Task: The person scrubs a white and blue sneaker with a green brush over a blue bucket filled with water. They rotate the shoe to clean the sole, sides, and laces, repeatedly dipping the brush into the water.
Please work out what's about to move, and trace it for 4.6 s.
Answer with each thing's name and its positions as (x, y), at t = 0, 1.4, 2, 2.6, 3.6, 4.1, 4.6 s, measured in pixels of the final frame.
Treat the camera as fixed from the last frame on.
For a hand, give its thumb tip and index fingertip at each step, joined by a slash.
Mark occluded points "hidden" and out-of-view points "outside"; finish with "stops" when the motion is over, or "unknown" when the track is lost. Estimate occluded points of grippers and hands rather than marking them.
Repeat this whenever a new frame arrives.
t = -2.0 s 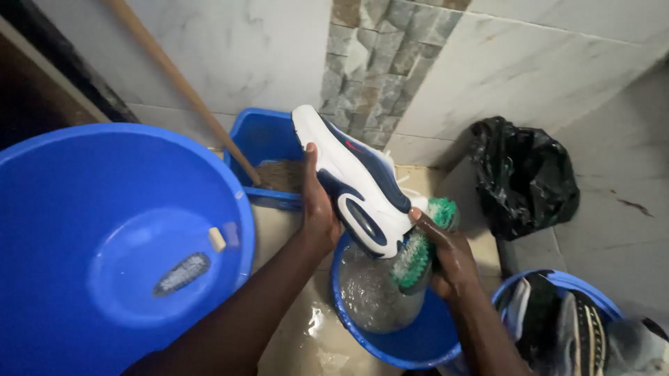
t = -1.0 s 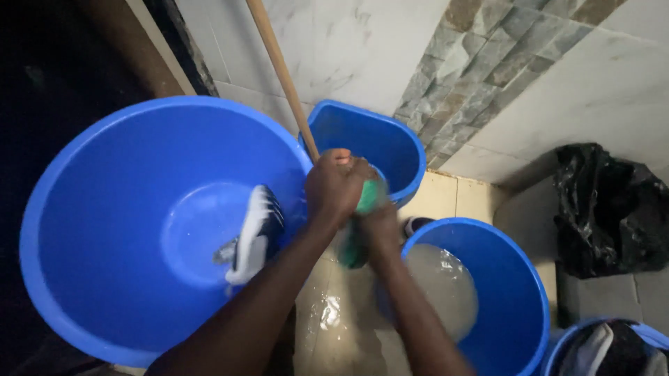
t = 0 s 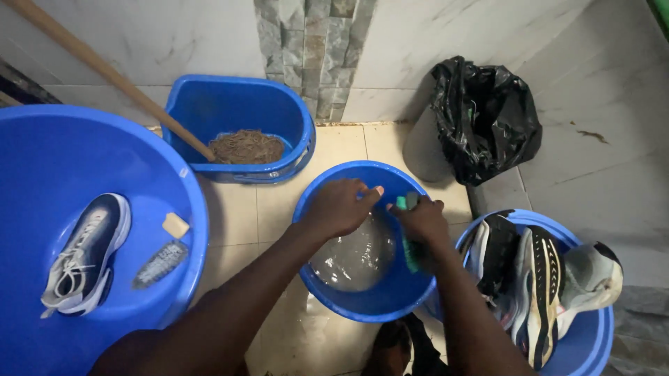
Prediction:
white and blue sneaker: hidden (378, 193) (401, 185) (390, 123) (407, 139) (403, 145) (323, 100)
green scrub brush: (412, 232) (307, 195) (309, 199) (270, 236) (281, 212) (287, 214) (267, 187)
round blue bucket of water: (371, 241) (371, 241) (371, 241) (371, 241) (371, 241) (371, 241) (321, 256)
left hand: (379, 183)/(365, 199) (335, 151)/(322, 162) (337, 156)/(326, 168) (288, 182)/(300, 188) (307, 167)/(340, 148) (329, 158)/(330, 171) (280, 127)/(290, 143)
right hand: (385, 207)/(417, 205) (375, 196)/(379, 193) (423, 159)/(423, 161) (411, 164)/(409, 149) (373, 161)/(363, 164) (360, 215)/(366, 220) (375, 217)/(385, 218)

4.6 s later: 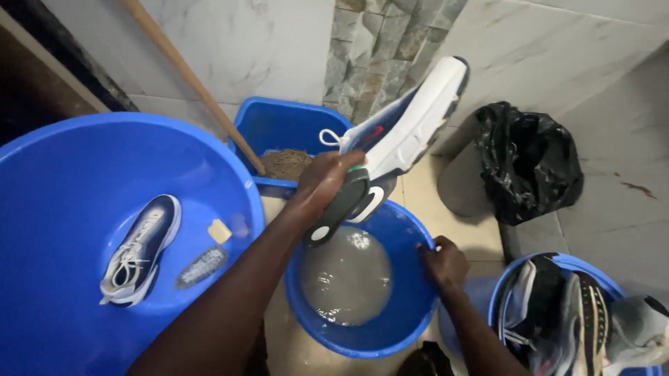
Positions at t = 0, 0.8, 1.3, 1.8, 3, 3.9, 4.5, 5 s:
white and blue sneaker: (397, 134) (408, 144) (402, 175) (400, 139) (406, 228) (381, 251) (375, 256) (384, 267)
green scrub brush: (340, 206) (391, 216) (464, 219) (405, 245) (481, 238) (434, 249) (422, 263) (417, 259)
round blue bucket of water: (363, 278) (395, 259) stops
left hand: (363, 154)/(362, 168) (406, 170)/(373, 183) (388, 171)/(354, 169) (364, 130)/(350, 170) (417, 250)/(378, 230) (387, 273)/(362, 251) (372, 275)/(355, 270) (380, 243)/(365, 242)
right hand: (418, 246)/(427, 248) (365, 258)/(368, 226) (435, 213)/(445, 223) (394, 263)/(405, 258) (475, 234)/(490, 230) (425, 255)/(434, 247) (419, 267)/(421, 269) (412, 261)/(414, 266)

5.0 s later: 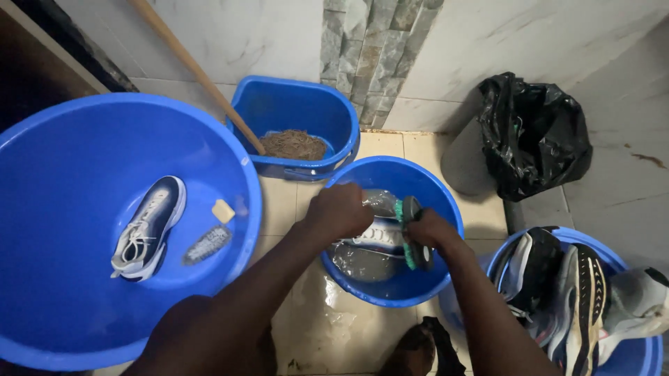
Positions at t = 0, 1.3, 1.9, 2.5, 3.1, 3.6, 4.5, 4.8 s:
white and blue sneaker: (374, 236) (372, 236) (399, 248) (400, 236) (399, 237) (397, 231) (392, 212) (390, 220)
green scrub brush: (413, 233) (405, 238) (375, 231) (347, 228) (344, 219) (342, 193) (363, 197) (369, 222)
left hand: (369, 212)/(356, 213) (377, 214)/(363, 220) (393, 198)/(368, 201) (364, 206)/(343, 203) (359, 190)/(339, 176) (356, 153)/(338, 156) (367, 149)/(358, 173) (377, 174)/(363, 198)
right hand: (408, 234)/(410, 240) (394, 227)/(402, 233) (379, 224)/(375, 219) (372, 245)/(363, 228) (366, 232)/(373, 232) (381, 224)/(387, 223) (382, 226)/(400, 223) (382, 239)/(385, 230)

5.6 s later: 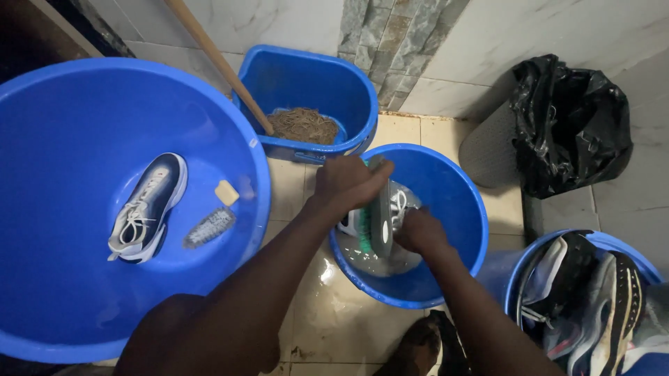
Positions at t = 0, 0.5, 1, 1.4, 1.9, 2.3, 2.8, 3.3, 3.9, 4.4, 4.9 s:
white and blue sneaker: (389, 214) (362, 221) (359, 224) (364, 232) (375, 236) (381, 233) (373, 238) (385, 213) (376, 230) (404, 214) (373, 227)
green scrub brush: (376, 209) (380, 205) (384, 200) (385, 200) (372, 202) (368, 202) (362, 206) (362, 184) (369, 182) (371, 172) (370, 177)
left hand: (390, 162)/(362, 182) (389, 156)/(362, 177) (387, 157)/(366, 177) (391, 154)/(367, 176) (382, 156)/(356, 160) (389, 166)/(356, 158) (394, 170)/(361, 154) (397, 159)/(358, 148) (404, 161)/(362, 151) (404, 154)/(362, 147) (404, 164)/(363, 157)
right hand: (392, 234)/(406, 215) (376, 232)/(387, 208) (378, 226)/(383, 207) (381, 227)/(380, 211) (387, 232)/(379, 217) (359, 243)/(381, 223) (353, 228)/(377, 219) (375, 204)/(391, 202) (361, 240)/(371, 220) (392, 186)/(413, 186) (351, 230)/(375, 221)

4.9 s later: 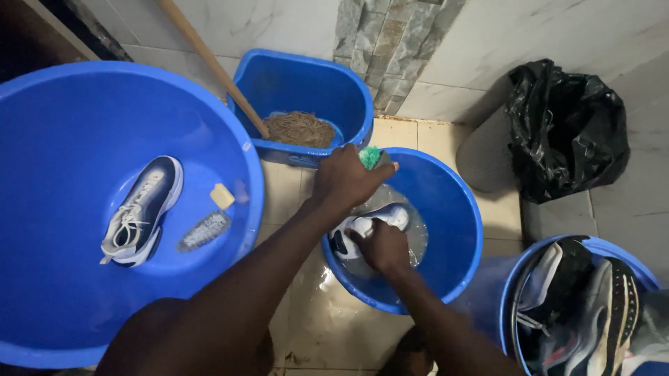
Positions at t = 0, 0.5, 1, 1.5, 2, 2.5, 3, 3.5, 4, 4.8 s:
white and blue sneaker: (368, 230) (388, 220) (435, 205) (417, 206) (393, 221) (396, 229) (370, 230) (375, 236) (373, 244) (386, 238)
green scrub brush: (364, 180) (365, 176) (354, 190) (356, 189) (351, 188) (356, 189) (361, 180) (368, 167) (399, 191) (443, 195)
left hand: (398, 166)/(357, 159) (393, 156)/(356, 148) (395, 135)/(358, 142) (392, 131)/(358, 140) (389, 133)/(355, 138) (396, 135)/(365, 139) (399, 139)/(366, 142) (401, 137)/(368, 138) (404, 134)/(371, 156) (395, 244)/(369, 241)
right hand: (346, 232)/(370, 224) (381, 190)/(395, 199) (478, 156)/(471, 169) (426, 159)/(424, 158) (361, 206)/(377, 203) (349, 222)/(369, 221) (381, 239)/(378, 224) (365, 255)/(373, 246) (387, 194)/(390, 177) (435, 204)/(437, 201)

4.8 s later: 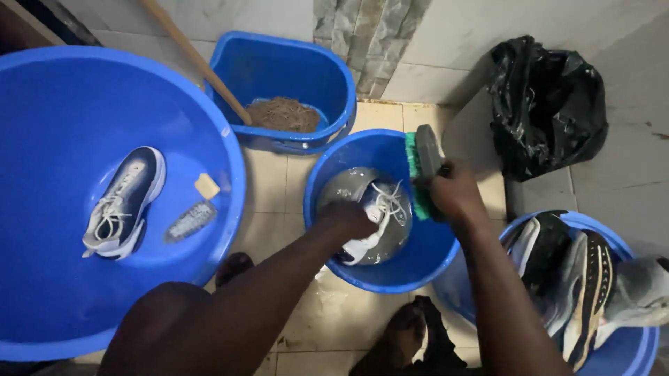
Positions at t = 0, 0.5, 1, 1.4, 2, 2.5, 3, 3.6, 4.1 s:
white and blue sneaker: (371, 219) (370, 219) (377, 213) (399, 196) (381, 194) (356, 181) (349, 182) (342, 192) (362, 196)
green scrub brush: (424, 173) (428, 177) (473, 180) (484, 170) (430, 165) (397, 182) (395, 202) (357, 181) (381, 186)
left hand: (379, 225)/(355, 223) (366, 232)/(349, 225) (365, 218)/(354, 214) (356, 208)/(353, 201) (395, 153)/(383, 171) (378, 173)/(364, 140) (364, 156)/(354, 145) (349, 161)/(353, 162) (354, 166)/(354, 167)
right hand: (416, 183)/(418, 180) (420, 188)/(427, 176) (472, 187)/(475, 174) (457, 154)/(467, 157) (397, 172)/(432, 169) (359, 187)/(378, 175) (387, 208)/(397, 212) (360, 162)/(364, 167) (380, 157)/(380, 187)

